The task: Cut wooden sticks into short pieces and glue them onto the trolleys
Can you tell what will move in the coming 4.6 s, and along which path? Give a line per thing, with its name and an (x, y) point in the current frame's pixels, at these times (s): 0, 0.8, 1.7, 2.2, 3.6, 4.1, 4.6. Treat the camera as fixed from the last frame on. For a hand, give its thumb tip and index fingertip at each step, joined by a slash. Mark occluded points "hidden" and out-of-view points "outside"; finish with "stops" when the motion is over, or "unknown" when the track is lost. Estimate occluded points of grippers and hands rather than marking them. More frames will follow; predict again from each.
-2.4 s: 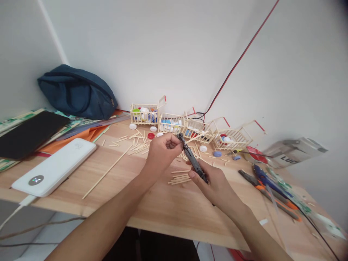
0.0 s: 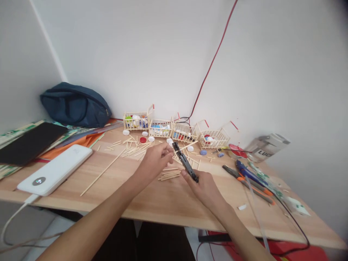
black cutting pliers: (186, 164) (173, 186) (172, 187) (172, 187) (218, 153) (203, 136) (190, 129)
thin wooden stick: (181, 149) (163, 176) (161, 177) (160, 178) hidden (175, 152) (161, 157)
short wooden stick piece: hidden hidden hidden hidden (176, 144) (184, 147) (173, 145)
left hand: (172, 156)/(171, 158) (154, 182)/(156, 191) (153, 183)/(155, 187) (153, 183)/(154, 189) (171, 147)/(171, 148) (181, 155)/(175, 157) (173, 145)/(168, 155)
right hand: (183, 172)/(192, 186) (171, 195)/(185, 211) (170, 193)/(186, 213) (170, 196)/(187, 211) (206, 155)/(198, 157) (189, 143)/(189, 143) (179, 140)/(179, 144)

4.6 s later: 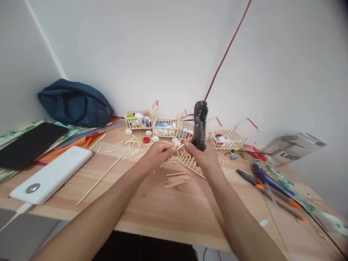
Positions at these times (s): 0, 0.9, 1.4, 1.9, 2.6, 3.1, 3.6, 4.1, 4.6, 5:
black cutting pliers: (200, 129) (195, 139) (195, 135) (209, 133) (211, 135) (209, 137) (189, 152) (196, 159) (186, 154) (181, 154)
thin wooden stick: (165, 162) (169, 164) (173, 160) (181, 153) (181, 150) (169, 147) (167, 145) (171, 140) stops
short wooden stick piece: (180, 148) (178, 154) (179, 154) (186, 149) (186, 147) (186, 152) (175, 173) stops
left hand: (179, 148)/(174, 159) (182, 154)/(184, 159) (182, 154)/(178, 166) (179, 156)/(179, 160) (175, 157)/(176, 156) (168, 150)/(171, 152) (166, 147)/(169, 148) (170, 142)/(170, 144) stops
right hand: (186, 142)/(187, 146) (184, 148)/(182, 145) (183, 147)/(185, 151) (194, 142)/(195, 146) (194, 142)/(196, 145) (192, 145)/(194, 149) (186, 164)/(186, 166) (192, 169)/(197, 169) (182, 164)/(189, 158) (177, 163)/(183, 160)

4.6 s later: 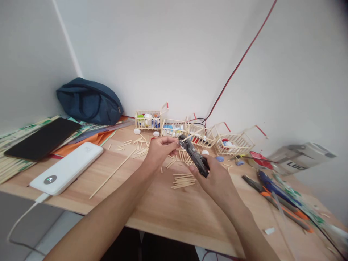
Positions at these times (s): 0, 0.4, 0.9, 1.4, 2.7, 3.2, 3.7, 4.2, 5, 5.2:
black cutting pliers: (195, 157) (190, 156) (190, 157) (191, 158) (186, 195) (187, 195) stops
thin wooden stick: (182, 141) (181, 143) (183, 143) (187, 145) (179, 182) stops
left hand: (182, 143)/(179, 143) (181, 144)/(179, 144) (181, 146)/(178, 145) (183, 148)/(181, 147) (170, 188)/(172, 195) stops
right hand: (191, 166)/(197, 161) (186, 164)/(192, 162) (185, 165)/(195, 172) (188, 165)/(195, 178) (186, 206)/(196, 219) (185, 206)/(199, 226) (188, 212)/(202, 226) (186, 211)/(199, 226) (186, 209)/(205, 225) (187, 209)/(204, 225)

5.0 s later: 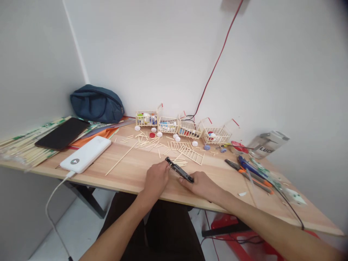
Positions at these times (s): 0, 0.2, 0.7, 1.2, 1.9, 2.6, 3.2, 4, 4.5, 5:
black cutting pliers: (181, 171) (180, 172) (213, 149) (216, 147) (224, 147) (221, 146) (217, 146) (218, 147) (210, 143) (196, 130)
long wooden skewer: (122, 158) (122, 158) (122, 158) (122, 158) (122, 158) (122, 158) (130, 149) (167, 157) (175, 151) (175, 142)
thin wooden stick: (174, 161) (174, 161) (146, 144) hidden hidden hidden hidden hidden hidden hidden
short wooden stick piece: hidden hidden hidden hidden hidden hidden hidden (180, 153) (184, 148) (181, 140)
left hand: (167, 166)/(168, 171) (167, 167)/(169, 171) (145, 145)/(146, 148) (125, 133)/(126, 137) (189, 142)/(187, 143) (175, 155)/(173, 158) (127, 151)/(126, 153) (174, 158)/(174, 159) (178, 153)/(175, 157) (181, 139)/(177, 148)
right hand: (179, 179)/(194, 188) (180, 179)/(193, 188) (205, 150)/(203, 160) (209, 149)/(204, 153) (214, 148)/(208, 152) (212, 147)/(206, 151) (210, 148)/(204, 152) (210, 148)/(204, 152) (200, 144)/(196, 148) (183, 134)/(183, 137)

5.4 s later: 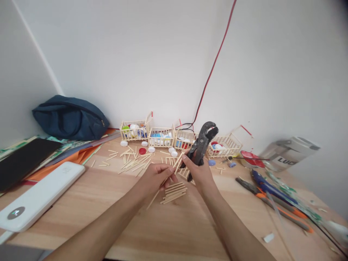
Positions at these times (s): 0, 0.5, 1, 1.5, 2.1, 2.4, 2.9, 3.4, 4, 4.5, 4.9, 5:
black cutting pliers: (200, 149) (203, 149) (203, 148) (206, 149) (207, 149) (208, 150) (207, 151) (206, 151) (201, 150) (205, 149) (201, 152) (188, 156)
long wooden skewer: (165, 181) (170, 181) (170, 187) (171, 182) (175, 175) (176, 174) (175, 173) (176, 173) (173, 171) (171, 170) (164, 164) (160, 163)
short wooden stick piece: (179, 163) (181, 162) (182, 164) (183, 165) (182, 163) (183, 163) (181, 165) (182, 163) (181, 162) (180, 162) (180, 171) (173, 181)
left hand: (177, 166)/(177, 181) (181, 169)/(182, 179) (183, 172)/(183, 180) (179, 173)/(179, 179) (178, 173)/(177, 177) (179, 173)/(179, 179) (177, 174)/(177, 180) (177, 173)/(178, 179) (175, 171)/(175, 178) (171, 172)/(172, 178) (165, 166)/(165, 173) (162, 163)/(163, 168)
right hand: (182, 155)/(184, 155) (185, 155)/(185, 153) (186, 154)/(186, 156) (189, 152)/(190, 156) (189, 152)/(189, 155) (189, 152)/(189, 156) (188, 153)/(189, 157) (189, 152)/(189, 156) (188, 155)/(187, 153) (189, 154)/(188, 155) (186, 160)/(188, 163) (180, 167)/(182, 170)

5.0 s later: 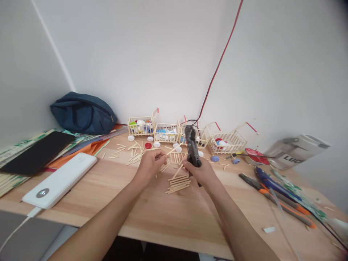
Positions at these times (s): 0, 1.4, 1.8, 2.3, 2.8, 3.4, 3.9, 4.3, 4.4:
black cutting pliers: (192, 150) (174, 167) (177, 169) (186, 157) (181, 160) (177, 161) stops
long wooden skewer: (166, 155) (151, 137) (151, 142) (159, 147) (163, 148) (165, 151) stops
short wooden stick piece: (178, 171) (172, 176) stops
left hand: (167, 156)/(168, 161) (151, 143)/(150, 146) (152, 143)/(152, 148) (160, 147)/(158, 150) (164, 149)/(161, 151) (167, 153)/(164, 155) stops
right hand: (184, 160)/(186, 163) (189, 173)/(184, 172) (190, 177)/(184, 174) (185, 165)/(186, 168) (179, 167)/(182, 173) (176, 168)/(180, 171) (175, 168)/(182, 172) (174, 167)/(183, 176) (174, 167)/(183, 176)

